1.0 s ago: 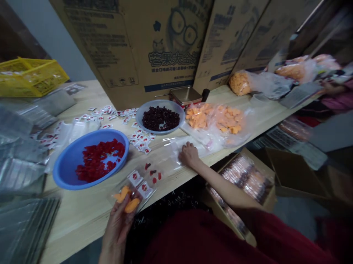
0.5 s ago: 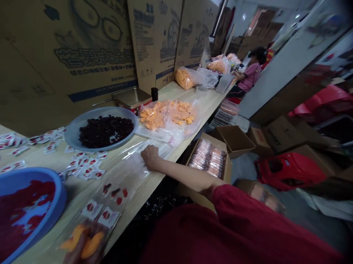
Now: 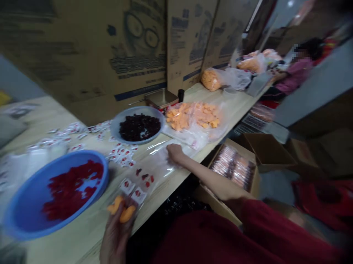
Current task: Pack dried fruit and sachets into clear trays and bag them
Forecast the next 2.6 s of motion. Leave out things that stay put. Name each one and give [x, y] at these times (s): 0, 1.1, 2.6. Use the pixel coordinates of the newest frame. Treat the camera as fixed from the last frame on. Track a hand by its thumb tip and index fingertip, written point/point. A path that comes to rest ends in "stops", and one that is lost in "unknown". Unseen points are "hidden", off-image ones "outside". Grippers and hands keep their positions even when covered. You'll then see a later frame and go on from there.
clear tray filled with fruit and sachets: [132, 192] [148, 167] [163, 166]
clear plastic bag: [164, 159] [171, 155] [166, 159]
left hand: [124, 207]/[122, 199] [143, 173]/[141, 170] [164, 170]/[162, 169]
right hand: [168, 155]/[168, 153] [174, 153]/[172, 152] [172, 148]/[170, 148]

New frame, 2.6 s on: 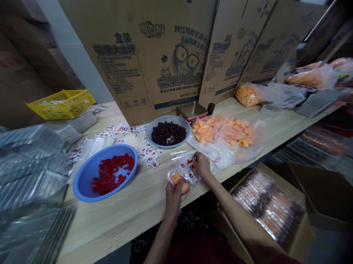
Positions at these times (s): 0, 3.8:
clear tray filled with fruit and sachets: [183, 175] [256, 197]
clear plastic bag: [188, 169] [256, 197]
left hand: [184, 179]/[182, 176] [246, 209]/[232, 190]

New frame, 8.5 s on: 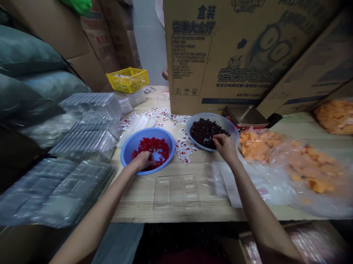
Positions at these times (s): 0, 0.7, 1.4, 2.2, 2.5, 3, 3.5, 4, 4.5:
dark dried fruit piece: [213, 137] [200, 160] [189, 179] [191, 175] stops
red dried fruit piece: hidden hidden hidden hidden hidden hidden hidden [152, 151] [191, 182]
left hand: [155, 164]/[152, 163] [155, 153]/[155, 153] [149, 155]/[150, 155] [184, 177]/[188, 173] [154, 159]/[154, 156] [149, 166]/[153, 165] [150, 158]/[152, 156] [154, 157]/[155, 152] [192, 184]/[194, 185]
right hand: [213, 142]/[211, 140] [203, 159]/[202, 157] [194, 183]/[189, 182] [197, 179]/[192, 177] [219, 149]/[216, 147] [208, 144]/[206, 143] [200, 177]/[198, 178] [198, 181]/[196, 181] [197, 189]/[194, 190]

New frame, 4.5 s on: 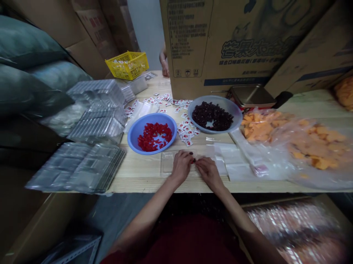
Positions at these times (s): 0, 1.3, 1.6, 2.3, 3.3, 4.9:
red dried fruit piece: hidden [164, 136] [193, 167] stops
small white and red sachet: hidden hidden hidden hidden [184, 161] [181, 153]
left hand: [192, 161]/[194, 163] [166, 139]/[166, 139] [194, 167]/[195, 169] unknown
right hand: [196, 166]/[194, 166] [205, 162]/[202, 163] [200, 168]/[197, 169] [190, 142]/[190, 142] [190, 165]/[192, 166] [347, 159]/outside

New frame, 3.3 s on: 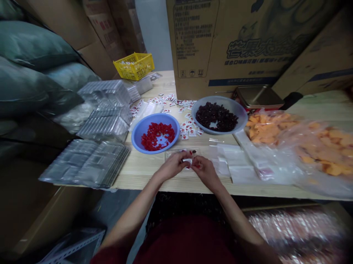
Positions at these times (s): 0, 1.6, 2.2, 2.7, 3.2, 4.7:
orange dried mango piece: hidden outside [173, 160] [169, 159] stops
orange dried mango piece: hidden outside [180, 167] [186, 166] [183, 163] [172, 167]
right hand: [193, 164]/[194, 166] outside [182, 164]/[180, 157] [187, 162]/[186, 159] [184, 160]/[183, 157] [176, 167]/[174, 171]

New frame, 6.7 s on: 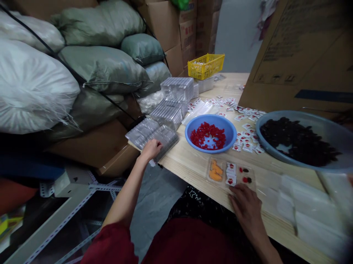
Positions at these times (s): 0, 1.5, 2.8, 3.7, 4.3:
clear compartment tray: [231, 175] [231, 175] [232, 173] [238, 183] [231, 178]
clear tray lid: [163, 139] [163, 141] [231, 172] [235, 182] [229, 176]
clear plastic bag: hidden hidden [284, 193] [296, 200] [292, 198]
red dried fruit piece: [241, 169] [241, 169] [243, 169] [250, 172] [239, 165]
dark dried fruit piece: [246, 170] [246, 170] [249, 170] [257, 173] [246, 166]
dark dried fruit piece: [249, 180] [249, 180] [252, 180] [264, 183] [254, 175]
red dried fruit piece: [245, 180] [245, 180] [247, 179] [256, 183] [247, 175]
red dried fruit piece: hidden hidden [245, 188] [256, 192] [249, 184]
small white and red sachet: [231, 167] [231, 167] [235, 166] [239, 173] [230, 167]
small white and red sachet: [231, 180] [231, 180] [230, 178] [241, 192] [234, 186]
orange dried mango piece: [217, 169] [217, 169] [218, 165] [219, 177] [213, 174]
orange dried mango piece: [215, 176] [215, 176] [216, 172] [220, 189] [216, 185]
left hand: [161, 146]/[162, 149] [162, 141]/[162, 142] [214, 160]/[212, 157] [228, 185]/[227, 176] [222, 180]/[220, 171]
right hand: [232, 197]/[230, 188] [234, 203]/[230, 196] [252, 180]/[256, 173] [291, 206]/[287, 201] [307, 228]/[297, 223]

